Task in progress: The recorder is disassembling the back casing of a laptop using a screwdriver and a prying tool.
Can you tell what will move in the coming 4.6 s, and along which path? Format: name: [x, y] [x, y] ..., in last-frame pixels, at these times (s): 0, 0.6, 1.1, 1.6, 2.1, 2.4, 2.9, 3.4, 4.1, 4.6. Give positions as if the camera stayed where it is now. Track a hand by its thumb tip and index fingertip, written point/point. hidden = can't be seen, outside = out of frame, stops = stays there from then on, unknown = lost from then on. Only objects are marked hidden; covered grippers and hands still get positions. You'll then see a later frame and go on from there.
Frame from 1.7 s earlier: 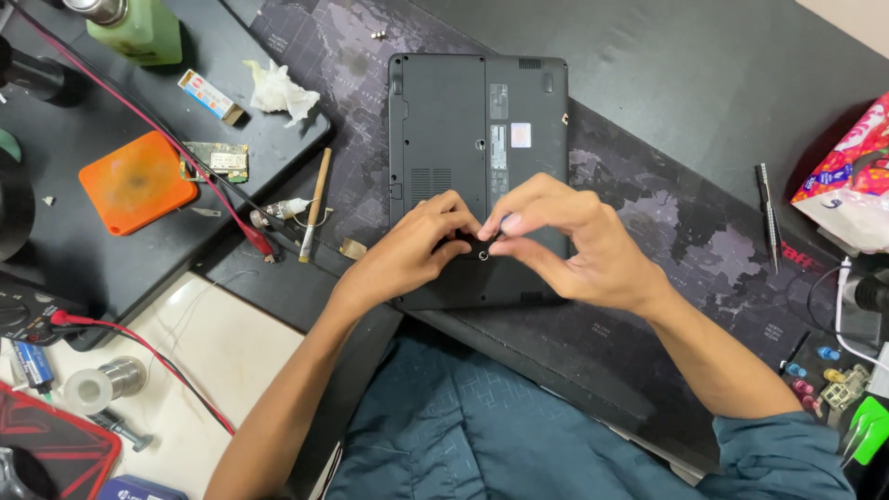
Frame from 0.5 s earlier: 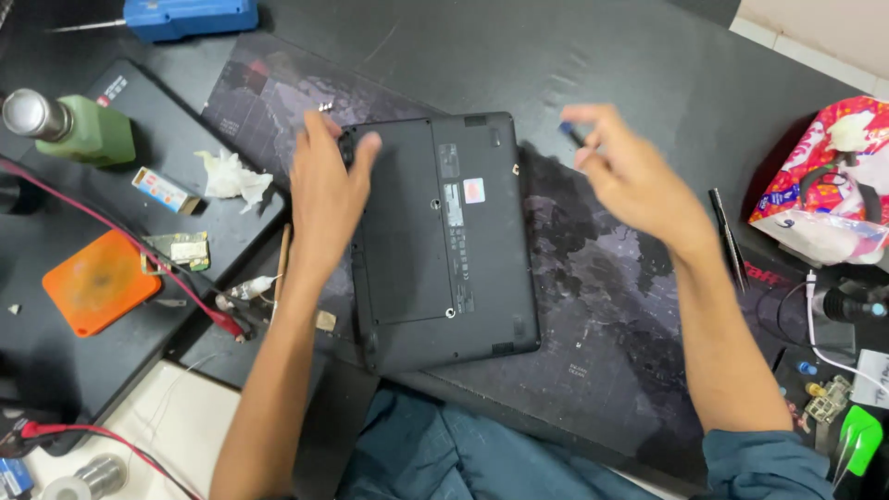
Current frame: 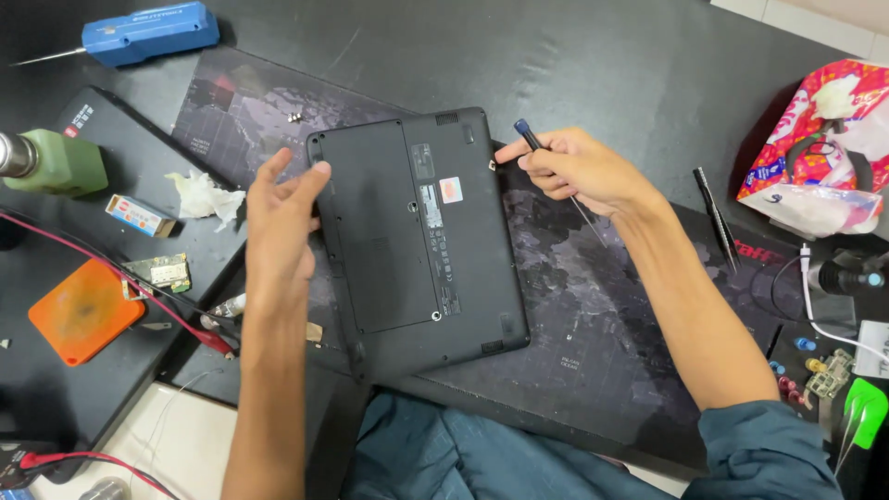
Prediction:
black laptop: [418, 243] [407, 219] [424, 235] [422, 216] [430, 234] [436, 237] [430, 238] stops
black precision screwdriver with blue cap: [558, 181] [608, 160] [596, 146] [549, 168] [499, 140] [489, 143] [604, 196] [622, 241] [604, 260] [594, 247]
left hand: [319, 170]/[287, 151] [283, 157]/[297, 135] [288, 182]/[297, 152] [288, 207]/[269, 200] [335, 260]/[291, 281] [343, 257]/[299, 276] [341, 237]/[304, 225] [473, 235]/[463, 224] [580, 273]/[608, 240] [613, 298]/[606, 214]
right hand: [524, 164]/[499, 159] [566, 185]/[549, 152] [574, 198]/[566, 171] [508, 189]/[507, 171] [470, 175]/[473, 154] [460, 179]/[474, 157] [614, 201]/[687, 158] [627, 243]/[694, 233] [605, 271]/[666, 255] [612, 247]/[673, 233]

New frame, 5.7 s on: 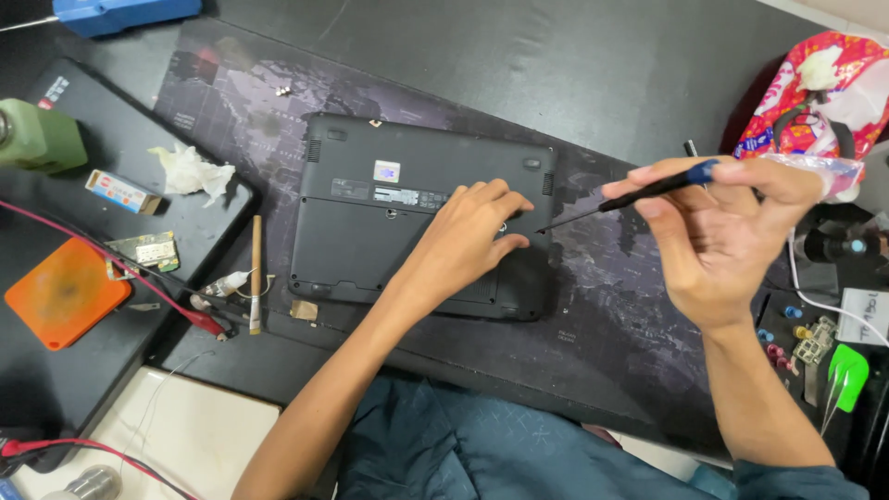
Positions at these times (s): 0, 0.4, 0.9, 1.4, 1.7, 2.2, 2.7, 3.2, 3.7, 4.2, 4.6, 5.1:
black precision screwdriver with blue cap: [628, 199] [682, 174] [499, 82] [292, 43] [299, 35] [311, 10] [318, 6] [287, 33] [267, 40] [266, 25] [271, 33] [255, 34]
left hand: [525, 244]/[527, 212] [388, 134]/[377, 131] [265, 77]/[247, 87] [268, 60]/[279, 45] [299, 69]/[305, 34] [304, 56]/[312, 8] [314, 38]/[330, 12] [299, 63]/[310, 23] [303, 70]/[275, 29] [296, 51]/[280, 27] [299, 66]/[263, 55] [300, 118]/[314, 106]
right hand: [649, 199]/[727, 169] [699, 190]/[756, 165] [515, 83]/[578, 40] [307, 32]/outside [285, 30]/outside [289, 9]/outside [300, 1]/outside [259, 16]/outside [256, 23]/outside [245, 16]/outside [248, 42]/outside [258, 22]/outside

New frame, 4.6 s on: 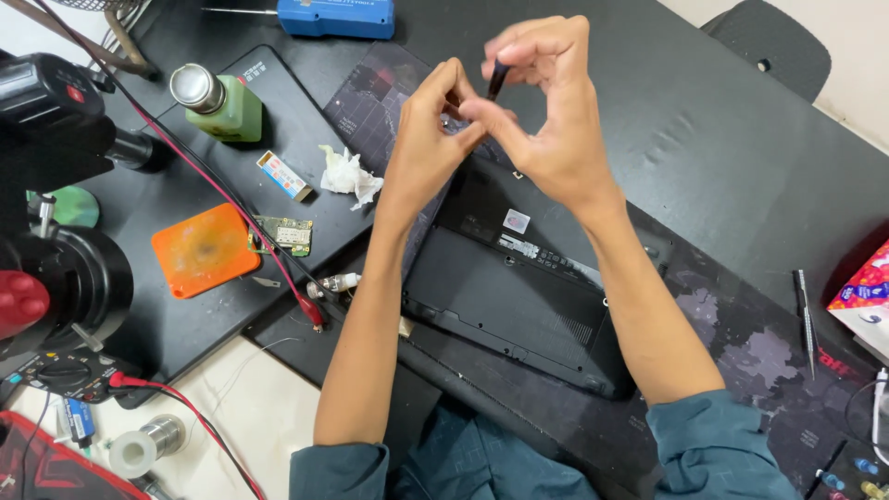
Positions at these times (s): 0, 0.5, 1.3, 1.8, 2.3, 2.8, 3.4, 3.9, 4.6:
black precision screwdriver with blue cap: [493, 90] [496, 93] [513, 82] [450, 171] [446, 198] [430, 191] [422, 177] [425, 186] [430, 185]
left hand: [492, 117]/[465, 101] [452, 152]/[467, 145] [442, 122]/[432, 106] [426, 81]/[429, 78] [430, 215]/[441, 198] [455, 234]/[429, 185] [436, 204]/[446, 190] [436, 218]/[421, 194] [424, 239]/[411, 208]
right hand: [483, 96]/[518, 53] [499, 83]/[529, 23] [526, 74]/[587, 15] [454, 175]/[477, 129] [438, 189]/[481, 167] [426, 199]/[453, 166] [419, 191]/[438, 160] [420, 212]/[444, 181] [428, 192]/[451, 151]

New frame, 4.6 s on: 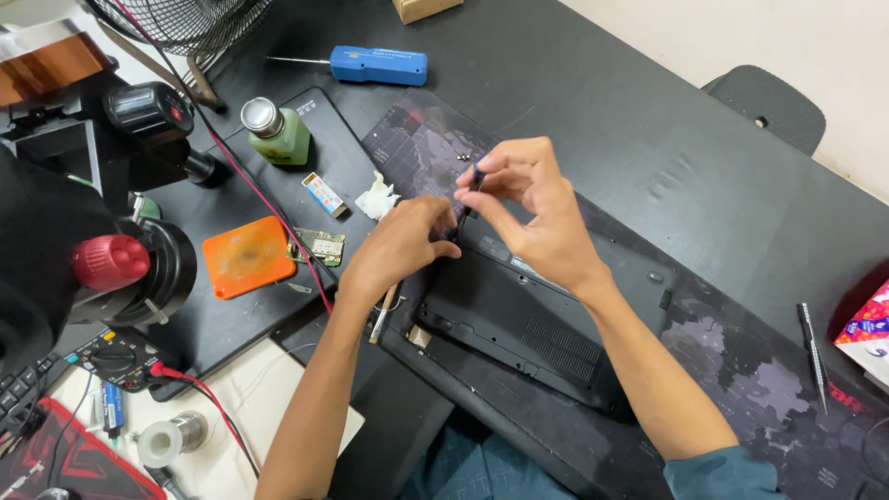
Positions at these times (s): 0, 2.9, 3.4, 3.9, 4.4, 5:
black laptop: [542, 303] [542, 303] [542, 303] [542, 303] [559, 283] [553, 287]
black precision screwdriver with blue cap: [468, 201] [538, 160] [546, 159] [562, 199] [695, 232] [686, 213]
left hand: [457, 254]/[446, 226] [505, 172]/[510, 188] [502, 184]/[508, 196] [519, 201]/[527, 198] [561, 242]/[575, 215] [523, 367]/[537, 372]

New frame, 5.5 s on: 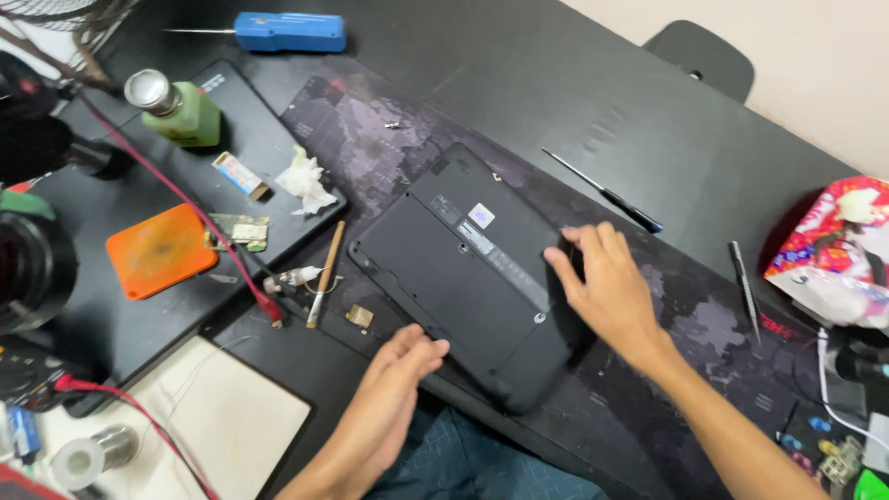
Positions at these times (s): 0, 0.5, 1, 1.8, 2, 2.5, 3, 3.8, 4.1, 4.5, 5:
black laptop: [475, 275] [531, 267] [528, 267] [522, 288] [527, 279] stops
metal prying tool: hidden hidden hidden hidden hidden hidden hidden outside outside [731, 292] [648, 195]
left hand: [435, 344]/[441, 328] [511, 211]/[489, 184] [558, 224]/[543, 188] [576, 248]/[561, 213] [581, 240]/[580, 201] [718, 343]/[745, 299] [713, 334]/[725, 290] [704, 328]/[715, 289] [706, 324]/[719, 290] [709, 334]/[717, 329] [643, 282]/[636, 287]
right hand: [551, 255]/[571, 238] [521, 403]/[537, 356] [583, 330]/[607, 302] [652, 206]/[658, 172] [642, 290]/[656, 253] outside outside outside outside [773, 253]/[773, 239] [658, 198]/[653, 189]

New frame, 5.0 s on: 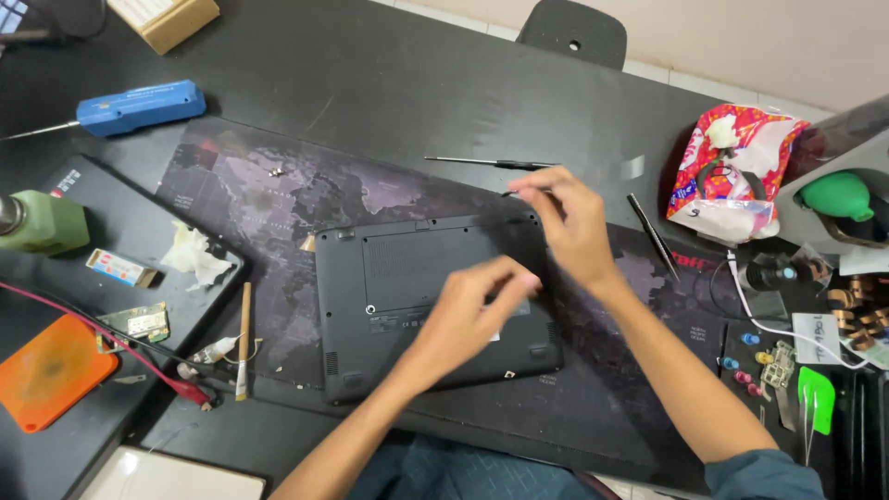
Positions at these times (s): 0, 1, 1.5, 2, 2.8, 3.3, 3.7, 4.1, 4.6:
black laptop: [438, 306] [430, 302] [428, 303] [427, 301] [427, 301] [424, 304] [424, 304] [424, 304] [420, 296]
metal prying tool: [517, 192] [486, 145] [470, 163] [479, 128] [457, 189] [465, 198] stops
black vented laptop access panel: [447, 267] [447, 267] [443, 265] [445, 265] [450, 268] [444, 266] [422, 194] [359, 171] [340, 106]
left hand: [530, 282]/[531, 285] [483, 254]/[464, 219] [487, 252]/[462, 225] [492, 244]/[463, 227] [498, 247]/[466, 228] [449, 270]/[417, 225] [366, 232]/[357, 210] [289, 195]/[303, 198] [306, 234]/[297, 215]
right hand: [526, 192]/[519, 185] [484, 182]/[477, 181] [476, 193]/[470, 185] [498, 159]/[488, 151] [486, 229]/[487, 225] [481, 238]/[479, 232] [489, 188]/[485, 182] [412, 221]/[392, 127] [343, 154]/[344, 86]

